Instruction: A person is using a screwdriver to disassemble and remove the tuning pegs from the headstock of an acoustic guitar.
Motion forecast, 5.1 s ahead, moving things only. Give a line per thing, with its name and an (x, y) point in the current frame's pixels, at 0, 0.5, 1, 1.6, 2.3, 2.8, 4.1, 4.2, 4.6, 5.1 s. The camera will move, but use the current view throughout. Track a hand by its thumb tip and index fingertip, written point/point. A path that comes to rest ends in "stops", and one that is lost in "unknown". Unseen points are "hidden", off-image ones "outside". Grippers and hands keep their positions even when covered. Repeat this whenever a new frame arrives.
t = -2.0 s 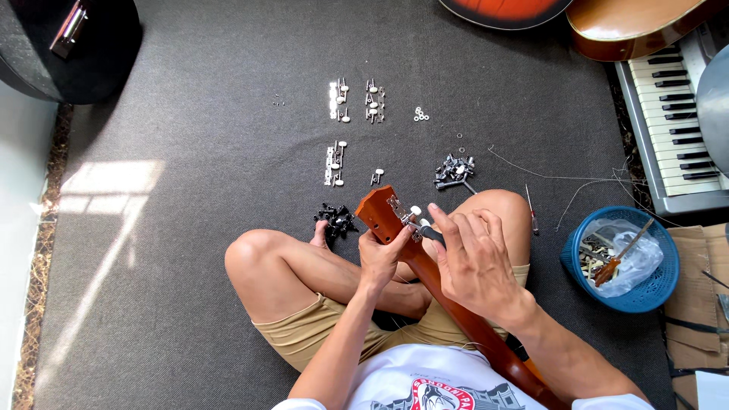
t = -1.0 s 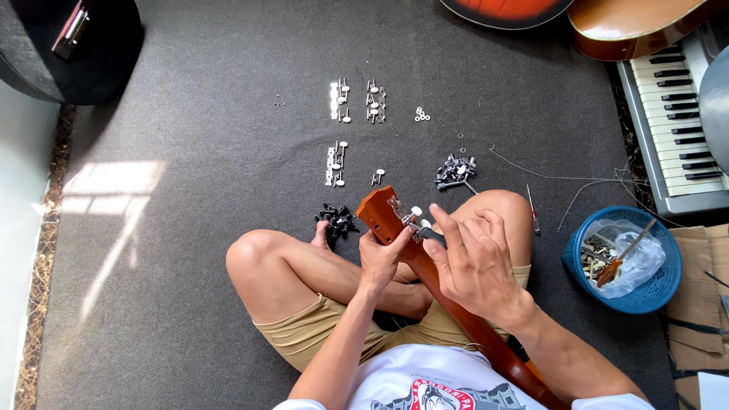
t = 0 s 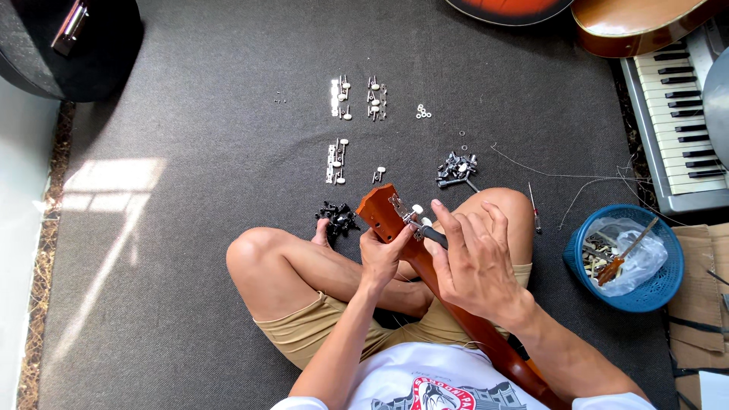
right hand: (436, 242)/(430, 200) (433, 243)/(435, 202) (441, 239)/(435, 205) (440, 244)/(430, 208) (440, 241)/(434, 207) (438, 242)/(432, 208) (446, 239)/(436, 206) (443, 243)/(432, 209) (439, 243)/(432, 215) (439, 238)/(438, 213)

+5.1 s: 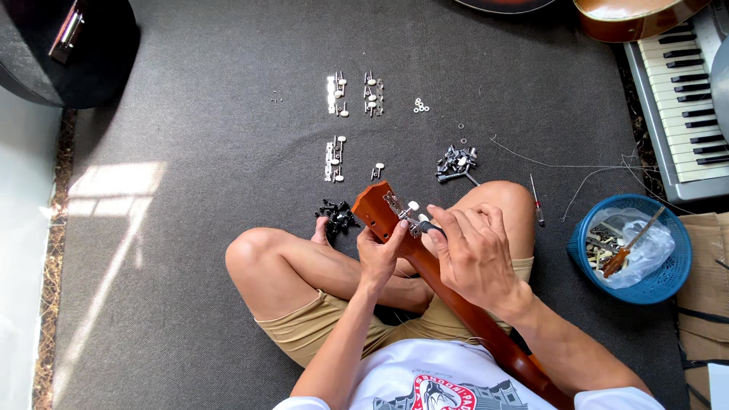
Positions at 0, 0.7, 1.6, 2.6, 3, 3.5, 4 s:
reddish-brown acoustic guitar: (473, 319) (474, 320) (474, 320) (473, 317) (470, 316) (461, 319) (458, 322)
black-handled screwdriver: (428, 229) (430, 229) (429, 231) (445, 215) (420, 236) (406, 233) (409, 244)
left hand: (406, 223)/(397, 221) (405, 223)/(397, 222) (410, 224)/(400, 225) (410, 222)/(399, 221) (409, 224)/(400, 220) (397, 224)/(394, 225) (335, 231)/(386, 236)
right hand: (428, 231)/(427, 206) (427, 233)/(430, 200) (426, 236)/(423, 203) (435, 243)/(434, 230) (429, 227)/(414, 221) (404, 228)/(402, 225) (405, 240)/(405, 238)

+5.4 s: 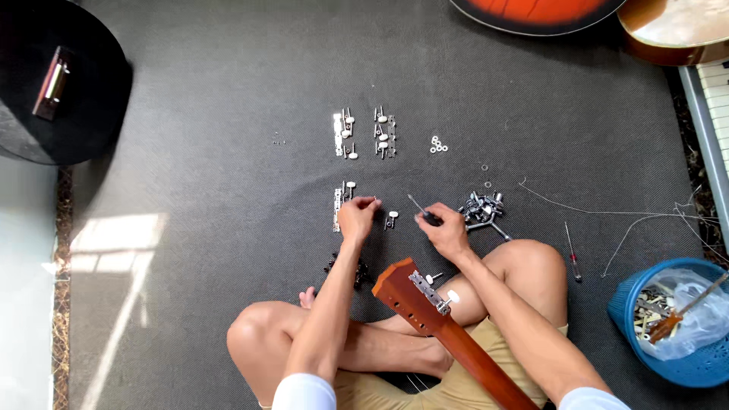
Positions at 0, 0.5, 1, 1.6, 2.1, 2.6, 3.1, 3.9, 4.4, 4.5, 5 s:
reddish-brown acoustic guitar: (484, 370) (484, 370) (484, 370) (484, 370) (484, 370) (484, 370) (484, 370) outside stops
black-handled screwdriver: (426, 213) (390, 207) (432, 261) (423, 278) (423, 211) (402, 187) (431, 199) (501, 375) (483, 374) (483, 373) (463, 369)
tuning peg with white button: (432, 278) (432, 278) (433, 277) (421, 247) (412, 224) (392, 198) stops
left hand: (380, 201)/(375, 200) (379, 207)/(380, 201) (382, 206)/(382, 202) (382, 206)/(380, 205) (382, 206)/(380, 207) (384, 207)/(381, 208) (381, 204)/(381, 206) (432, 328)/(422, 307) (439, 326)/(429, 317) stops
right hand: (417, 219)/(421, 214) (389, 209)/(390, 206) (432, 275)/(433, 259) (428, 287)/(432, 275) (408, 229)/(418, 232) (394, 200)/(400, 204) (424, 201)/(431, 218) (491, 374)/(485, 361) (480, 375)/(473, 365) (480, 374)/(471, 365) (464, 375)/(462, 369)

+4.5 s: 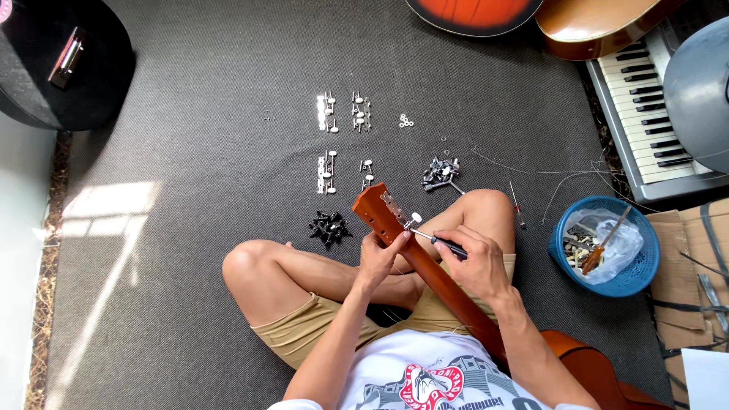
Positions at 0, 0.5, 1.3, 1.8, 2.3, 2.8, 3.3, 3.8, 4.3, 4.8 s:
black-handled screwdriver: (441, 241) (425, 237) (421, 230) (418, 232) (417, 232) (419, 233) (421, 235) (427, 233) (431, 234) (433, 233)
right hand: (439, 243)/(432, 236) (426, 242)/(425, 237) (423, 236)/(416, 230) (417, 235)/(410, 234) (416, 237)/(411, 238) (425, 247)/(414, 238) (420, 244)/(414, 232) (428, 235)/(430, 229) (436, 238)/(437, 229) (436, 238)/(435, 225)

